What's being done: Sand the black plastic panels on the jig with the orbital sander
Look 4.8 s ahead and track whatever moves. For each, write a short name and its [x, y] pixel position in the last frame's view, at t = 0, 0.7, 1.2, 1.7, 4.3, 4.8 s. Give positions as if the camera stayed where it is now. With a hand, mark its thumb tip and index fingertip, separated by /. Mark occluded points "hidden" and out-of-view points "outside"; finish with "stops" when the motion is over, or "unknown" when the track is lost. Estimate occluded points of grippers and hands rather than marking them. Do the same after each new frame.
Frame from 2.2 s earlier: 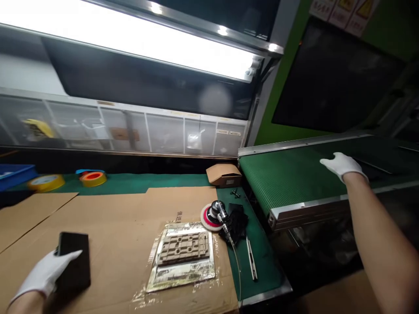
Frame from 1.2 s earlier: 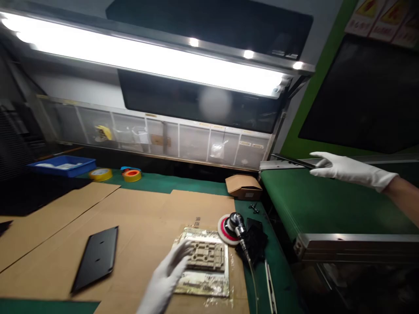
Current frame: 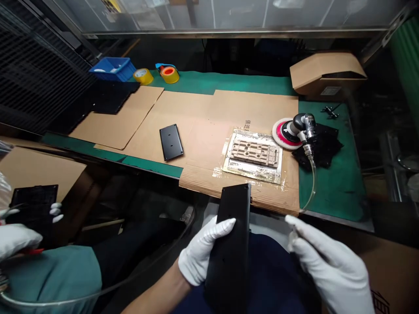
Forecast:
black plastic panel: [230, 244] [230, 255] [228, 245] [254, 148] [267, 154] [267, 154]
utility knife: [294, 234] [261, 268] [291, 262] [337, 181] [340, 183] [340, 183]
left hand: [235, 221]/[238, 225] [236, 234]/[240, 233] [231, 211]/[236, 213] [265, 150]/[275, 137] unknown
right hand: [295, 240]/[294, 216] [267, 273]/[252, 248] [294, 251]/[284, 232] [327, 180]/[341, 175] unknown

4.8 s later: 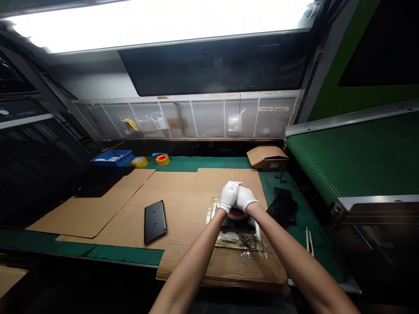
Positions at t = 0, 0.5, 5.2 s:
orbital sander with red and white pad: hidden [243, 219] [222, 237]

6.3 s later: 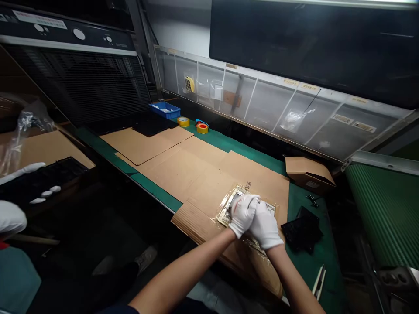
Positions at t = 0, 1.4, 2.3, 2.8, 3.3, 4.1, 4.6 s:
orbital sander with red and white pad: [249, 215] [246, 208] [266, 220] [240, 218] [239, 205] [240, 213] [249, 226]
left hand: [255, 200]/[261, 200] [249, 200]/[254, 193] [277, 223]/[279, 210] [250, 212]/[248, 197] [244, 206]/[243, 193] [250, 214]/[246, 198] [264, 236]/[255, 213]

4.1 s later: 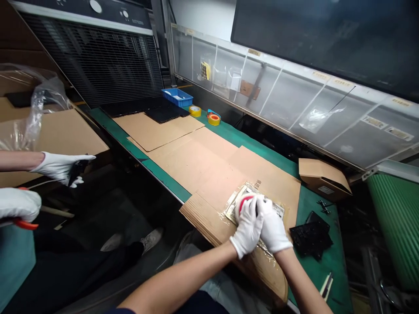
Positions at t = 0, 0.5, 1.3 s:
orbital sander with red and white pad: [250, 209] [259, 223] [255, 220]
left hand: [261, 212]/[258, 195] [274, 235]/[266, 211] [267, 237]/[258, 213]
right hand: [256, 206]/[255, 199] [266, 223]/[262, 210] [262, 222]/[255, 208]

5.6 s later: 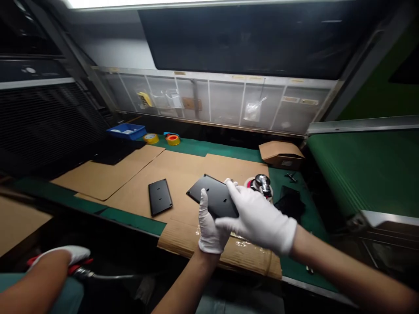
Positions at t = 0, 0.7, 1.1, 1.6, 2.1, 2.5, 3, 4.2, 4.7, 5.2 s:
black plastic panel: [215, 199] [208, 258] [217, 257] [226, 298] outside outside outside outside [233, 203] [238, 207]
utility knife: hidden [317, 249] [311, 270] [262, 244] [259, 286] [237, 302] outside [267, 309] [304, 244] hidden
left hand: [206, 189]/[226, 182] [203, 233]/[219, 240] [210, 245]/[223, 243] [217, 257]/[228, 266] [215, 293]/[217, 283] [213, 292]/[214, 288] [208, 292]/[208, 288] [201, 275]/[201, 277] [241, 205]/[249, 194] [246, 224]/[253, 204]
right hand: [215, 218]/[224, 186] [310, 248]/[313, 245] [295, 256]/[297, 250] [244, 246]/[244, 255] [256, 292]/[252, 270] outside/[231, 286] outside/[226, 311] [266, 306]/[260, 283] [300, 245]/[314, 238] [287, 222]/[297, 212]

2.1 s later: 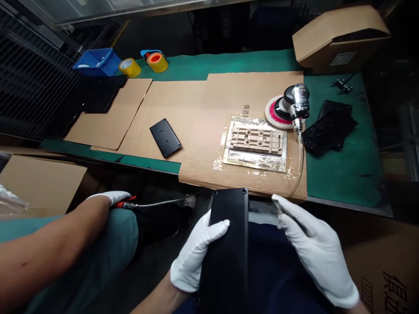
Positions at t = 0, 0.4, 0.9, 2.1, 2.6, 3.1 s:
black plastic panel: [227, 249] [225, 250] [220, 252] [216, 242] [247, 132] [253, 137]
utility knife: [283, 212] [258, 227] [255, 254] [290, 226] [334, 166] hidden
left hand: [233, 223]/[235, 211] [231, 222]/[232, 215] [225, 223]/[226, 215] [216, 207]/[217, 206] [258, 132]/[269, 117] [263, 154]/[274, 130]
right hand: [279, 217]/[274, 199] [258, 238]/[251, 215] [259, 262]/[247, 237] [288, 224]/[282, 206] [330, 168]/[349, 160] [322, 145]/[338, 132]

